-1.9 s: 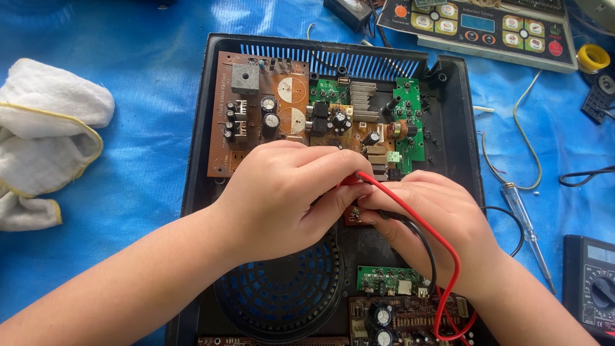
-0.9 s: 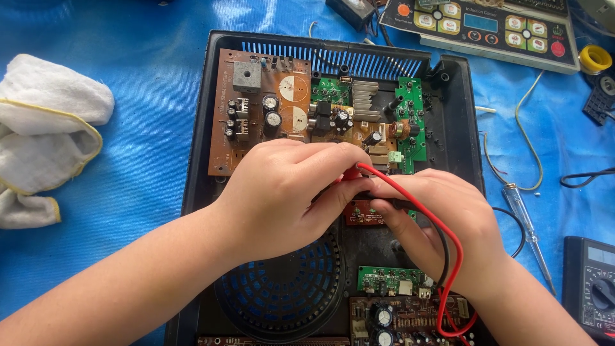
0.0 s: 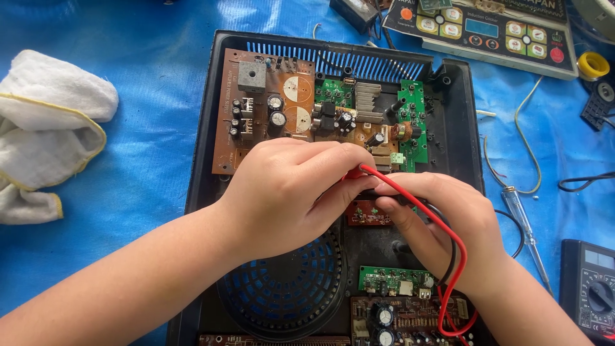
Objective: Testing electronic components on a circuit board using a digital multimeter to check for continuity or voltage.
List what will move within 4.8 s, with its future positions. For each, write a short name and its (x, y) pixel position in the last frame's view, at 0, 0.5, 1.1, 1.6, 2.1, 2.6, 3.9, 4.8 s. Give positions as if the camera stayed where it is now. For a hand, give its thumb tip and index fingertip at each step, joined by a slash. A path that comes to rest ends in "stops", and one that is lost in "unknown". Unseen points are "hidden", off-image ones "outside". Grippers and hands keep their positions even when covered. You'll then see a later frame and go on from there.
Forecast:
black multimeter probe: (384, 197) (383, 197) (377, 206) (381, 218) (381, 220) (391, 239) (380, 227) (386, 236)
right hand: (381, 206)/(378, 184) (381, 205)/(370, 184) (377, 217)/(370, 197) (371, 223)/(364, 206) (365, 227)/(366, 212) (362, 231)/(356, 217) (368, 227)/(364, 217) (360, 229)/(356, 215)

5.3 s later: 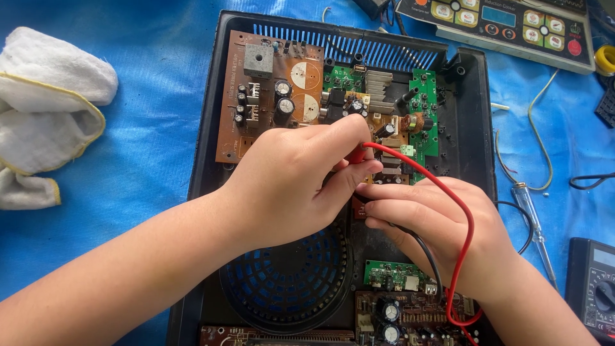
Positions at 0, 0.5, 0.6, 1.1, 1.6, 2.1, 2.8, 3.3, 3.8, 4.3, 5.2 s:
red multimeter probe: (357, 154) (355, 154) (355, 155) (354, 152) (356, 150) (361, 156) (368, 164) (368, 164) (366, 161) (369, 165) (371, 168)
black multimeter probe: (389, 223) (390, 226) (390, 226) (393, 193) (390, 194) (389, 195) (401, 193) (395, 202) (393, 203) (414, 190) (410, 194)
left hand: (372, 163)/(351, 160) (370, 163)/(349, 161) (370, 163)/(351, 161) (371, 158)/(344, 157) (373, 161)/(347, 157) (375, 165)/(352, 165) (380, 165)/(362, 167) (377, 167)/(360, 168) (373, 163)/(363, 164) (375, 165)/(369, 162) (382, 168)/(371, 165)
right hand: (371, 223)/(368, 213) (372, 224)/(367, 212) (371, 224)/(368, 212) (401, 206)/(396, 185) (387, 204)/(384, 188) (385, 206)/(380, 188) (393, 200)/(392, 181) (385, 210)/(380, 194) (376, 217)/(379, 196) (407, 193)/(414, 184) (390, 196)/(392, 186)

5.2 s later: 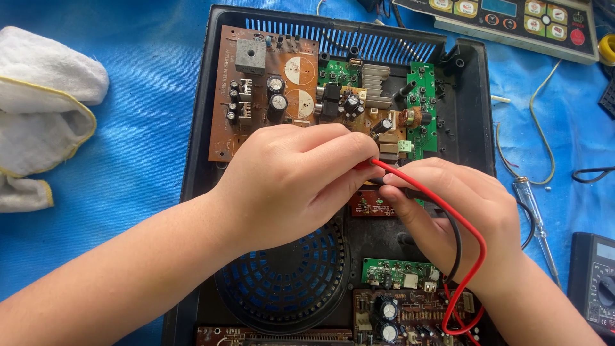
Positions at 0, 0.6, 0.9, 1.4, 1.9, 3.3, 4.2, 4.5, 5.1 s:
red multimeter probe: (364, 164) (372, 179) (373, 180) (373, 179) (371, 174) stops
black multimeter probe: (406, 191) (411, 194) (412, 196) (412, 195) (410, 192) (413, 193) (418, 191) (418, 192) (414, 196)
left hand: (376, 165)/(364, 162) (372, 171)/(367, 176) stops

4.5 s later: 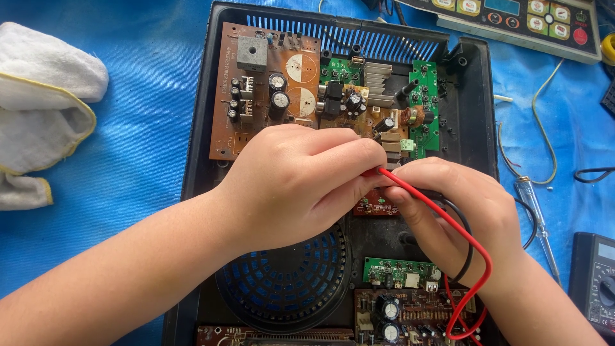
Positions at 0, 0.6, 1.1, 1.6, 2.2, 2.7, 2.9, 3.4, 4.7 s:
black multimeter probe: (421, 191) (417, 195) (415, 195) (412, 195) (406, 198) (408, 195) (406, 199) (401, 200) (405, 197)
right hand: (392, 193)/(384, 182) (391, 196)/(385, 183) (391, 196)/(383, 183) (390, 198)/(381, 181) (388, 205)/(382, 183) (390, 198)/(382, 181) (389, 202)/(386, 182) stops

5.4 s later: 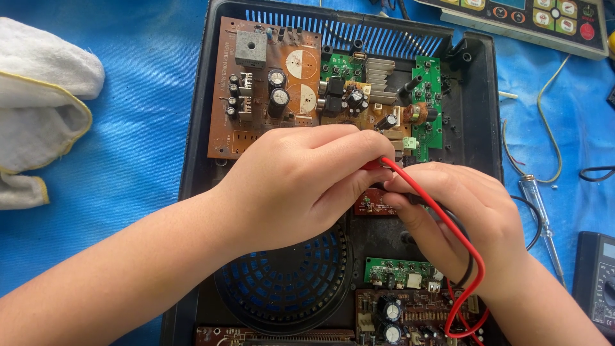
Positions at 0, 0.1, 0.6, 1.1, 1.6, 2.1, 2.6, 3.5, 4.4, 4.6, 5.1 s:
black multimeter probe: (409, 197) (409, 197) (409, 196) (408, 194) (406, 198) (410, 198) (425, 186) (426, 179) (424, 181) (429, 168) (417, 165)
left hand: (369, 164)/(381, 160) (369, 164)/(381, 159) (370, 163)/(382, 159) (371, 164)/(381, 159) (373, 168)/(377, 160) (374, 169)/(374, 166) (376, 173)/(381, 164) (372, 165)/(381, 169) (371, 167)/(379, 161) (366, 155)/(383, 156) (371, 169)/(384, 173)
right hand: (388, 203)/(387, 179) (388, 203)/(387, 179) (388, 202)/(387, 179) (394, 197)/(397, 186) (387, 200)/(391, 190) (398, 197)/(401, 189) (404, 190)/(404, 178) (405, 178)/(402, 171) (408, 182)/(398, 175) (430, 171)/(429, 160) (417, 171)/(407, 160)

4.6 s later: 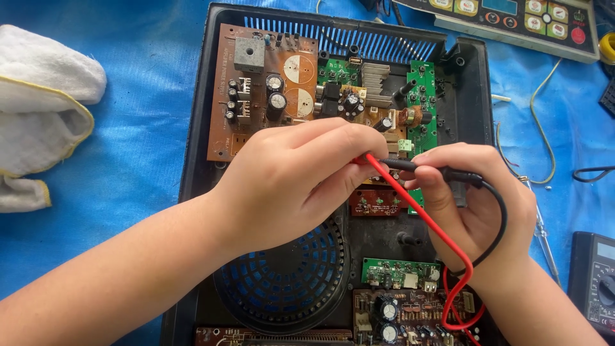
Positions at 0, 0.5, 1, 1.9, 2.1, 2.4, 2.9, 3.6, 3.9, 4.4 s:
red multimeter probe: (362, 159) (370, 174) (378, 196) (388, 212) (393, 221) (340, 136) (350, 126) (346, 124) (346, 122) (340, 123)
black multimeter probe: (423, 169) (411, 166) (404, 166) (400, 159) (407, 158) (413, 163) (397, 160) (402, 158) (403, 157) (382, 153)
left hand: (360, 157)/(377, 157) (366, 170)/(378, 173) (367, 181)/(378, 185) (378, 196)/(401, 190) (394, 191)/(392, 196) (353, 137)/(372, 122) (357, 136)/(365, 124) (356, 136)/(359, 123) (355, 135)/(358, 120) (348, 128)/(356, 118)
right hand: (424, 172)/(423, 161) (411, 171)/(401, 161) (404, 176)/(396, 165) (413, 168)/(400, 156) (424, 167)/(408, 152) (438, 184)/(421, 161) (412, 173)/(398, 159) (412, 173)/(399, 159) (410, 175)/(397, 155) (398, 178)/(386, 154)

